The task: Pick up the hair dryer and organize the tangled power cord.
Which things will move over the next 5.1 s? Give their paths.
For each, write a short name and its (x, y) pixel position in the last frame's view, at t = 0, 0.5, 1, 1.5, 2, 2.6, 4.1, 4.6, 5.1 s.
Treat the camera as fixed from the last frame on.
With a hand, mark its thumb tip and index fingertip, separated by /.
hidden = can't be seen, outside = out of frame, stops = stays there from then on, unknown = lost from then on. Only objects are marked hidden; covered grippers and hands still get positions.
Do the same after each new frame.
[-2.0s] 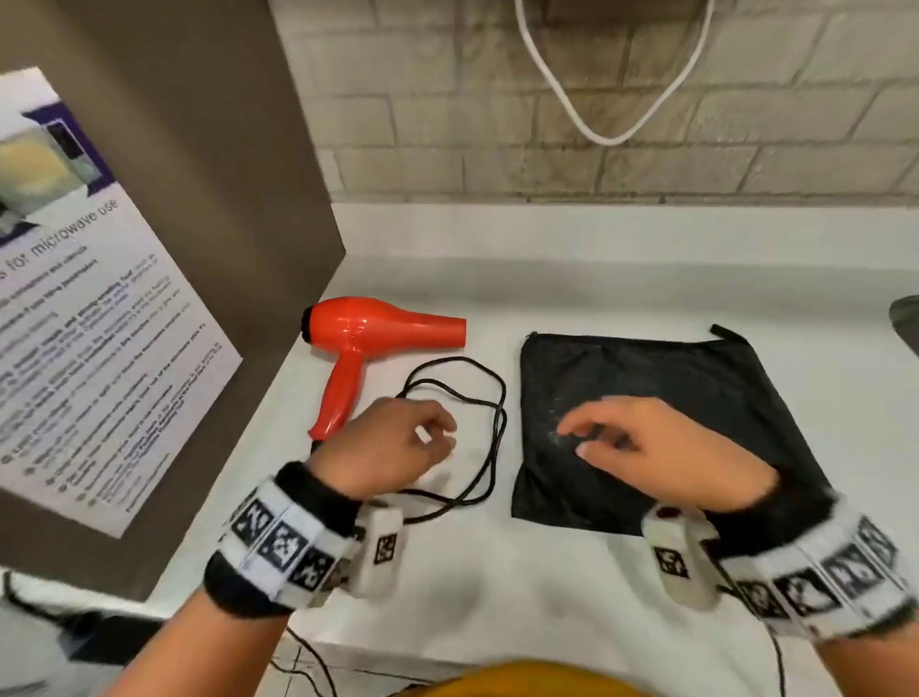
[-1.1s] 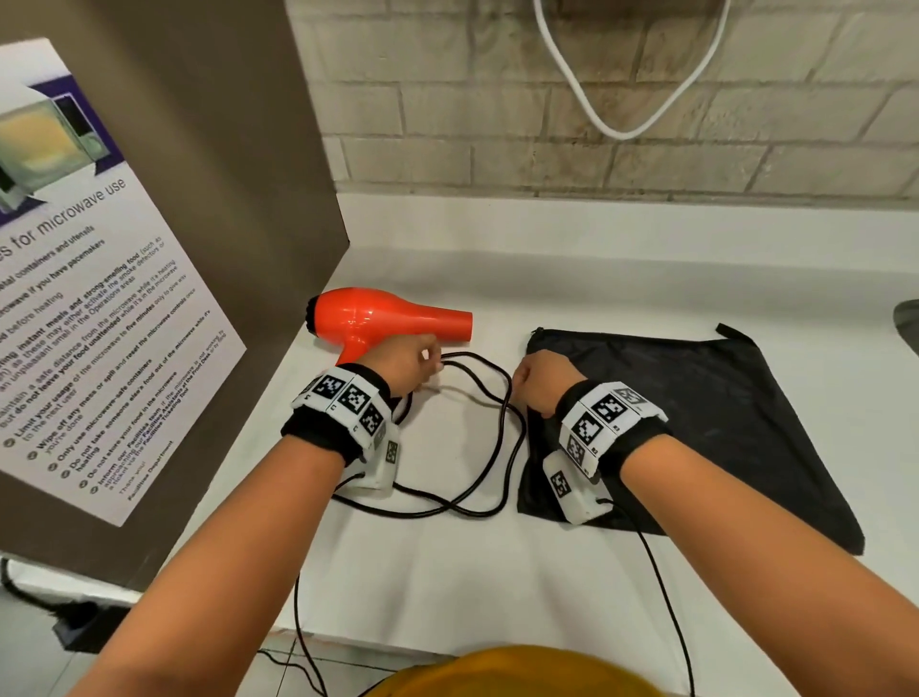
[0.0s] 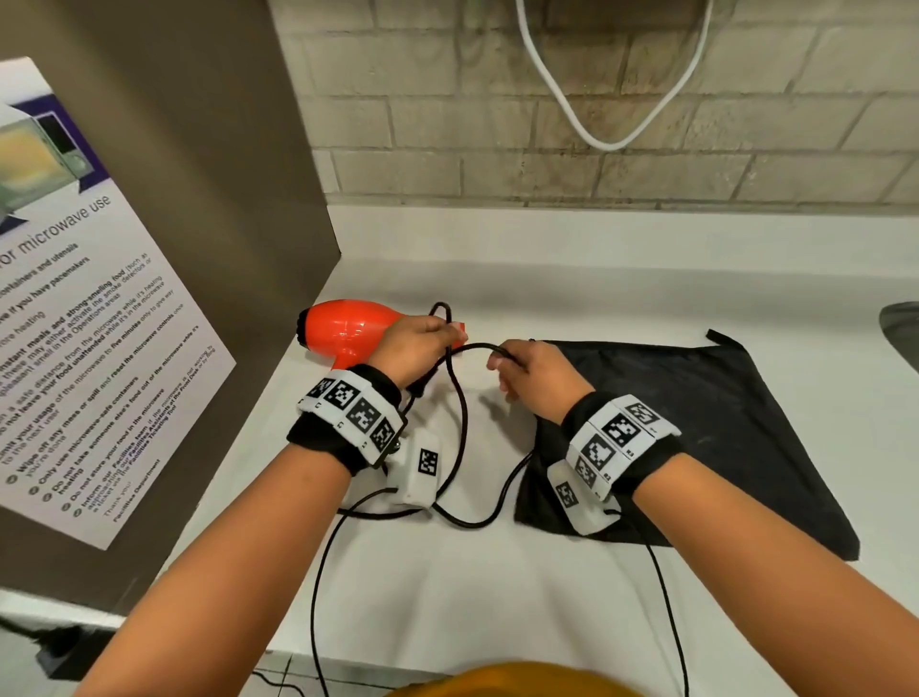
red hair dryer: (353, 329) (353, 329) (353, 329) (353, 329) (353, 329) (353, 329) (353, 329) (310, 331) (278, 362)
black power cord: (462, 410) (491, 436) (500, 408) (442, 382) (492, 337) (526, 412) (502, 364) (492, 363) (418, 335)
left hand: (457, 324)/(465, 334) (480, 340)/(474, 336) (516, 358)/(519, 354) (437, 294)/(452, 295) (434, 242)/(464, 250) (475, 395)/(487, 392) (330, 434)/(366, 402) (357, 436)/(385, 391) (354, 318)/(387, 319)
right hand: (498, 358)/(489, 370) (563, 311)/(559, 310) (504, 306)/(515, 309) (479, 376)/(478, 367) (526, 326)/(521, 330) (616, 390)/(627, 410) (403, 468)/(386, 444) (412, 433)/(405, 436) (425, 261)/(416, 260)

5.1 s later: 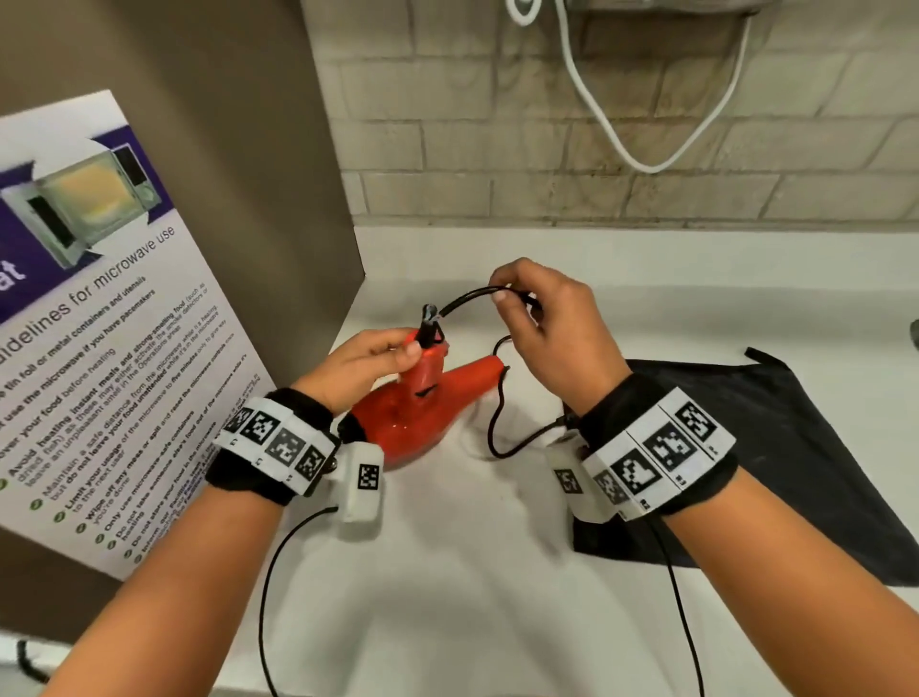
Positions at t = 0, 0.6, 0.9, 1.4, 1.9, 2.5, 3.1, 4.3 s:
red hair dryer: (414, 410) (446, 389) (455, 360) (462, 384) (465, 389) (426, 400) (416, 406) (431, 427)
black power cord: (498, 366) (507, 335) (513, 329) (490, 322) (496, 327) (506, 303) (506, 313) (498, 306)
left hand: (430, 349)/(446, 346) (471, 216)/(500, 263) (474, 199)/(492, 252) (404, 181)/(450, 181) (471, 195)/(511, 203) (491, 200)/(517, 261) (481, 203)/(494, 257) (485, 209)/(481, 258)
right hand: (496, 289)/(484, 288) (472, 226)/(471, 217) (490, 189)/(500, 191) (531, 388)/(489, 336) (473, 295)/(447, 274) (489, 218)/(512, 261) (505, 218)/(498, 239) (532, 236)/(518, 263)

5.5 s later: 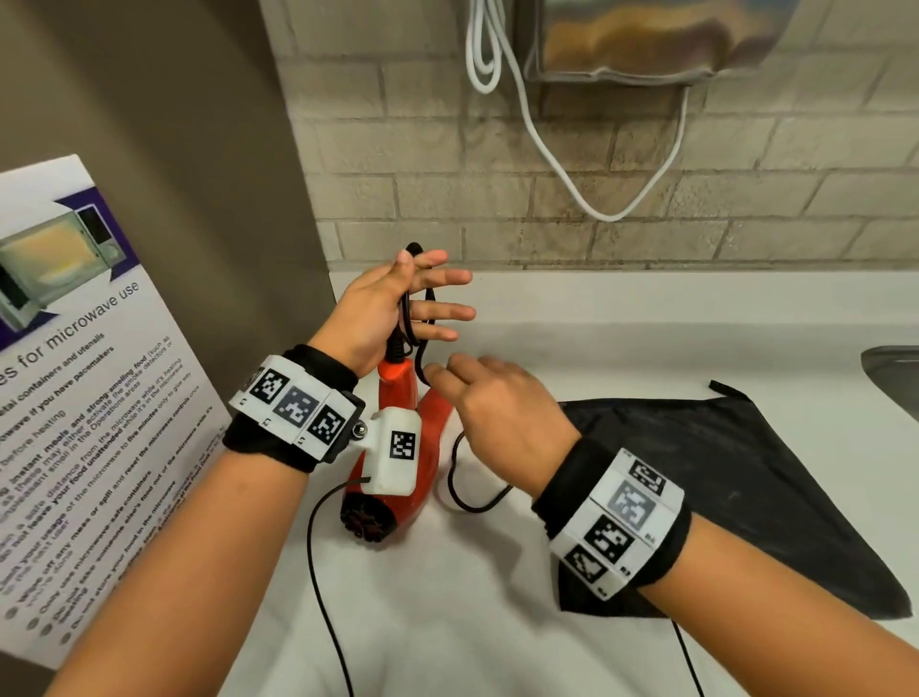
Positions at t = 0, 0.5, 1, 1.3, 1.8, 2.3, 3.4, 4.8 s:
red hair dryer: (396, 474) (398, 471) (406, 466) (413, 464) stops
black power cord: (424, 338) (460, 326) (462, 331) (458, 328) (465, 334) (487, 342) (490, 316) (473, 319)
left hand: (407, 245)/(453, 256) (444, 246)/(460, 329) (437, 278)/(472, 312) (423, 270)/(463, 302) (434, 275)/(468, 305) (448, 276)/(485, 311) (440, 270)/(470, 296) (425, 266)/(440, 292)
right hand: (470, 396)/(435, 384) (449, 287)/(452, 261) (475, 271)/(472, 288) (464, 292)/(451, 293) (503, 298)/(501, 281) (539, 463)/(514, 455) (477, 335)/(481, 328) (466, 369)/(461, 350)

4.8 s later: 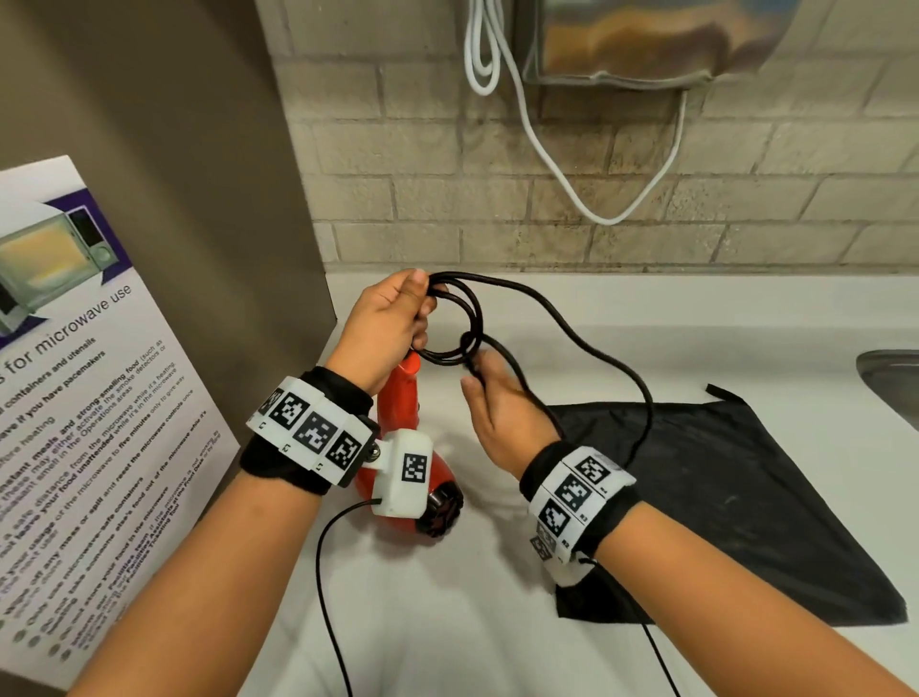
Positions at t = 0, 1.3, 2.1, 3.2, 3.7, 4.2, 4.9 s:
black power cord: (471, 323) (456, 329) (464, 332) (464, 344) (453, 349) (460, 348) (461, 339)
left hand: (423, 270)/(438, 297) (396, 271)/(411, 295) (427, 281)/(449, 300) (437, 289)/(459, 302) (425, 298)/(435, 305) (440, 292)/(461, 309) (444, 294)/(470, 299)
right hand: (463, 374)/(459, 354) (549, 366)/(537, 361) (529, 299)/(509, 289) (457, 348)/(454, 356) (484, 334)/(478, 341) (482, 291)/(480, 299) (480, 250)/(473, 251)

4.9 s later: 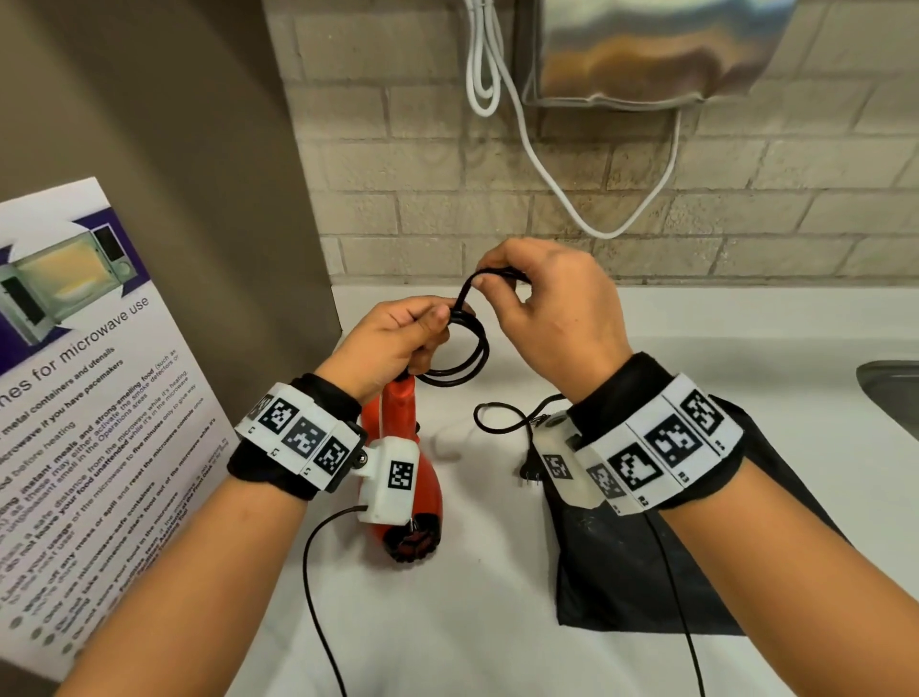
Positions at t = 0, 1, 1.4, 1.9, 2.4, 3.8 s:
black power cord: (462, 349) (475, 343) (479, 346) (487, 341) (489, 348) (479, 341)
left hand: (446, 306)/(471, 310) (437, 293)/(463, 298) (440, 293)/(468, 300) (437, 290)/(466, 292) (464, 300)/(495, 301) (443, 295)/(475, 280)
right hand: (479, 264)/(473, 265) (519, 459)/(531, 454) (543, 426)/(532, 423) (517, 373)/(506, 364) (477, 343)/(498, 338) (457, 378)/(434, 360)

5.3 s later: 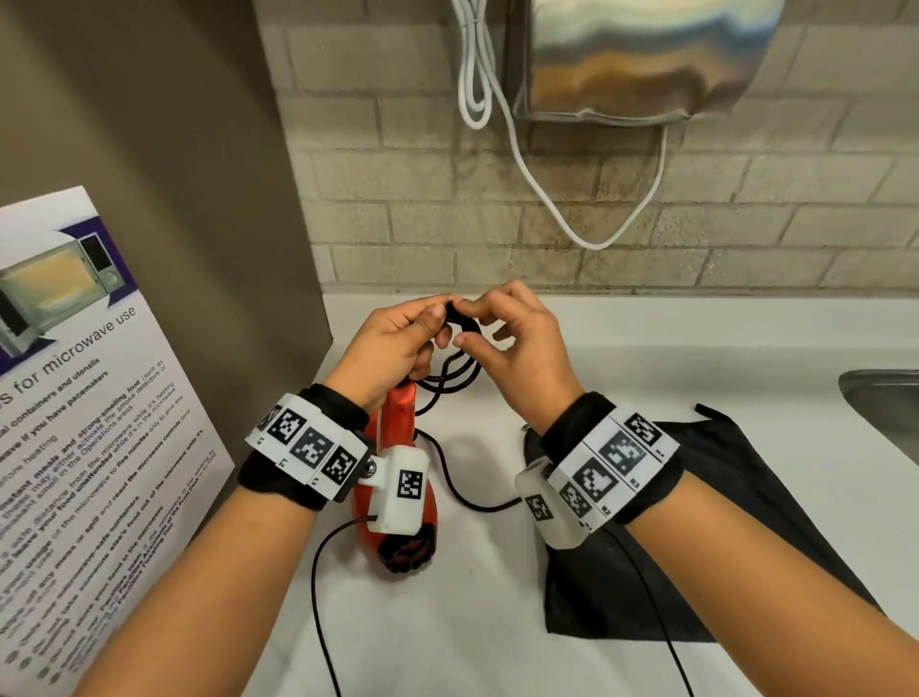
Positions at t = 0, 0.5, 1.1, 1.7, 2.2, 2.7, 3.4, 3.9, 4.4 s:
black power cord: (457, 362) (457, 366) (447, 365) (464, 370) (473, 371) (472, 359) (483, 338) (488, 350) (479, 360)
left hand: (438, 303)/(464, 298) (441, 310)/(469, 313) (421, 313)/(445, 312) (468, 325)/(480, 303) (461, 332)/(483, 314) (454, 322)/(476, 312) (451, 316)/(472, 310) (469, 324)/(490, 302) (455, 315)/(478, 303)
right hand: (452, 332)/(453, 306) (435, 342)/(456, 319) (469, 353)/(460, 382) (467, 279)/(461, 295) (532, 318)/(530, 305) (547, 478)/(537, 478) (519, 343)/(524, 338) (493, 351)/(480, 321) (518, 400)/(507, 391)

